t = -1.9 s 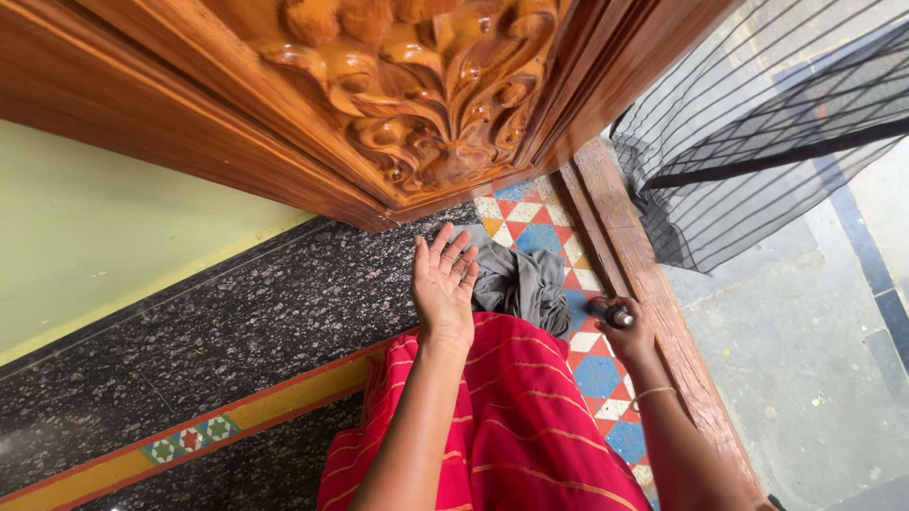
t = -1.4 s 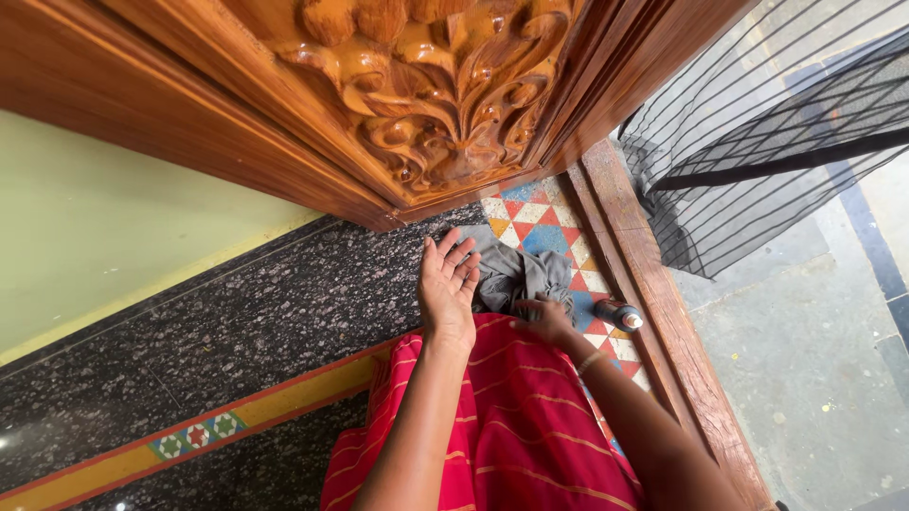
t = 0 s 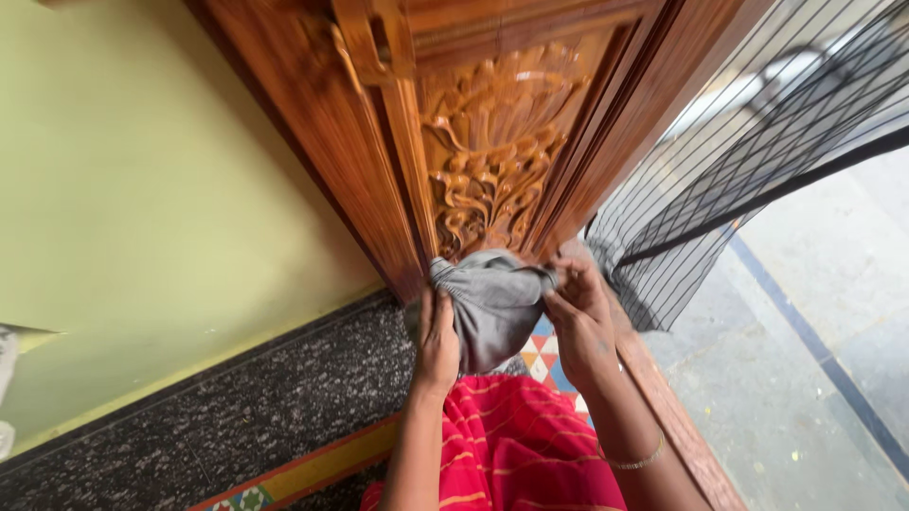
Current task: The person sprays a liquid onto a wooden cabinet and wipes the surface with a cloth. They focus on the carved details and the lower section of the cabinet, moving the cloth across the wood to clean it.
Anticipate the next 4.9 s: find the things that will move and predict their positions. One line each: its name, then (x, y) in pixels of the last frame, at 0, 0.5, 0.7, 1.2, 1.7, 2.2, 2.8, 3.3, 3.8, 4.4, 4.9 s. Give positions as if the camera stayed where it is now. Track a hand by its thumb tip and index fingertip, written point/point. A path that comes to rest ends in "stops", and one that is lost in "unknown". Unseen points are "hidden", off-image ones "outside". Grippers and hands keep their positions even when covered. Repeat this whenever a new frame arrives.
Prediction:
grey cloth: (491, 307) (484, 386) (537, 326) outside outside outside (524, 13) outside (624, 38) (606, 19) (616, 19)
left hand: (440, 291)/(442, 263) (426, 237)/(439, 211) (433, 167)/(414, 168) unknown
right hand: (547, 296)/(557, 264) (537, 362)/(525, 316) (620, 309)/(575, 283) outside outside outside outside outside outside outside outside

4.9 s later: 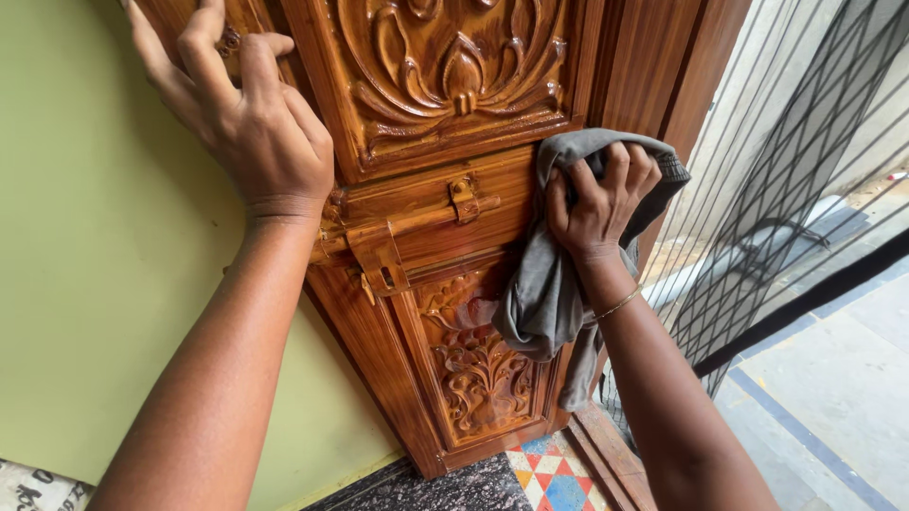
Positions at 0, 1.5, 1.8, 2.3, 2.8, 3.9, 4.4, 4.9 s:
grey cloth: (554, 270) (546, 281) (541, 281) (538, 287) (555, 282) (576, 276) stops
left hand: (260, 85)/(280, 59) (276, 84)/(293, 68) (273, 84)/(289, 68) (288, 79)/(298, 58) (274, 85)/(294, 70) (277, 87)/(295, 73) (277, 85)/(292, 72) (280, 87)/(290, 61)
right hand: (556, 177)/(570, 164) (508, 197)/(495, 175) (542, 174)/(535, 166) (552, 174)/(551, 166) (560, 171)/(549, 166) (587, 159)/(587, 161) (620, 143)/(609, 138) (621, 151)/(612, 140)

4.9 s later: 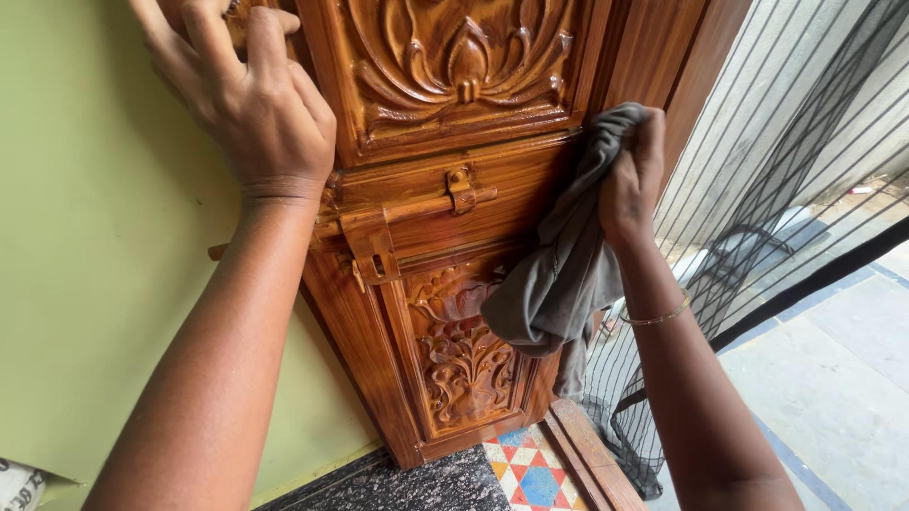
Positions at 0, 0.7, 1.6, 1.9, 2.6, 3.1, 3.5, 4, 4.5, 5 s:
grey cloth: (568, 258) (575, 266) (534, 289) (515, 281) (531, 275) (522, 285) (535, 295) (550, 311) (522, 447) (391, 455)
left hand: (267, 57)/(278, 29) (280, 61)/(283, 16) (276, 60)/(284, 11) (276, 57)/(284, 18) (293, 43)/(291, 9) (303, 60)/(304, 30) (288, 65)/(299, 33) (292, 64)/(303, 66) (446, 292)/(401, 220) (338, 328)/(344, 328)
right hand: (620, 137)/(611, 126) (663, 151)/(655, 143) (526, 169)/(510, 146) (512, 182)/(512, 144) (552, 175)/(564, 141) (561, 184)/(611, 157) (587, 177)/(608, 143) (569, 211)/(568, 202) (489, 262)/(484, 269) (464, 101)/(470, 13)

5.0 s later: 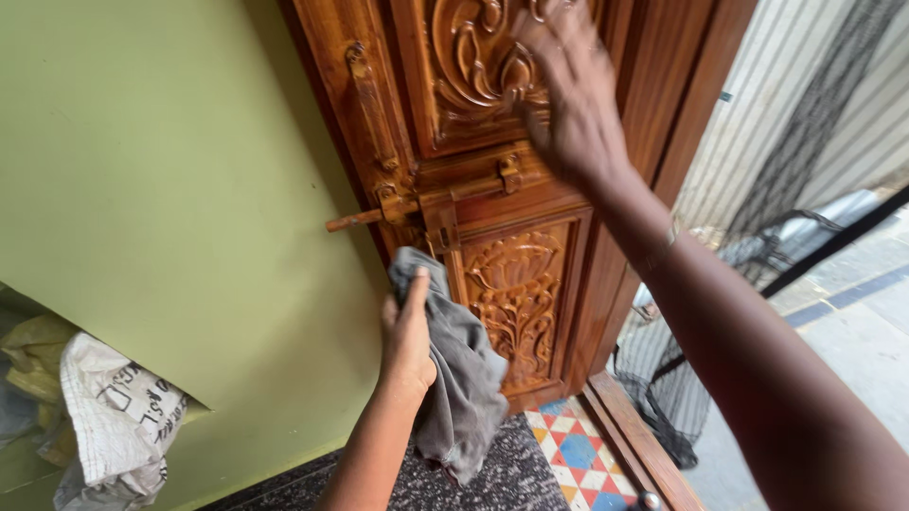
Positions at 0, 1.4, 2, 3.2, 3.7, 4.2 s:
grey cloth: (454, 372) (356, 263) (392, 279) (384, 304) (393, 308) (373, 274)
left hand: (418, 271)/(421, 274) (378, 130)/(340, 112) (325, 112)/(295, 68) (420, 188)/(422, 167) (417, 189)/(420, 169) (470, 192)/(461, 160)
right hand: (519, 94)/(526, 30) (521, 44)/outside (522, 42)/outside (529, 56)/(555, 8) (533, 58)/(557, 11) unknown

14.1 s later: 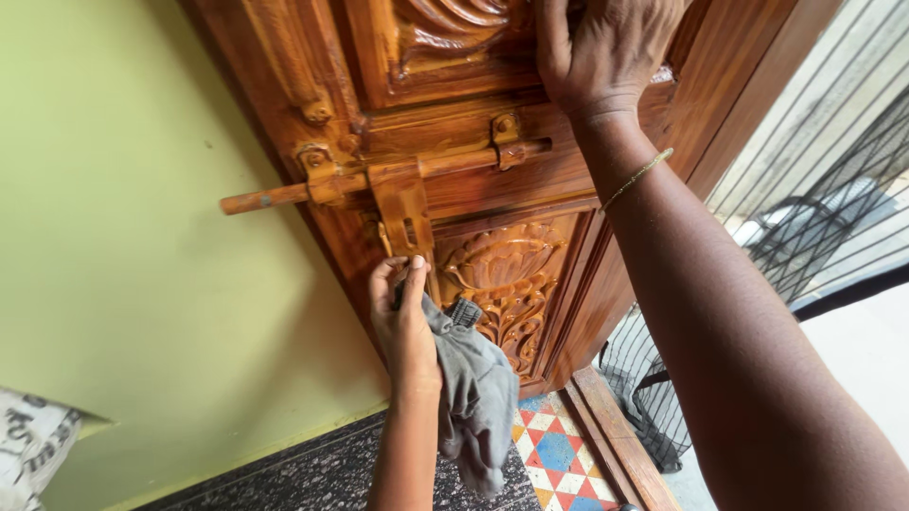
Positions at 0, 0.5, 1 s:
grey cloth: (472, 386) (458, 409) (432, 349)
brown sliding door bolt with hasp: (396, 180) (388, 189) (377, 174)
left hand: (416, 264)/(408, 263) (411, 198)/(419, 190) (363, 136)/(389, 132)

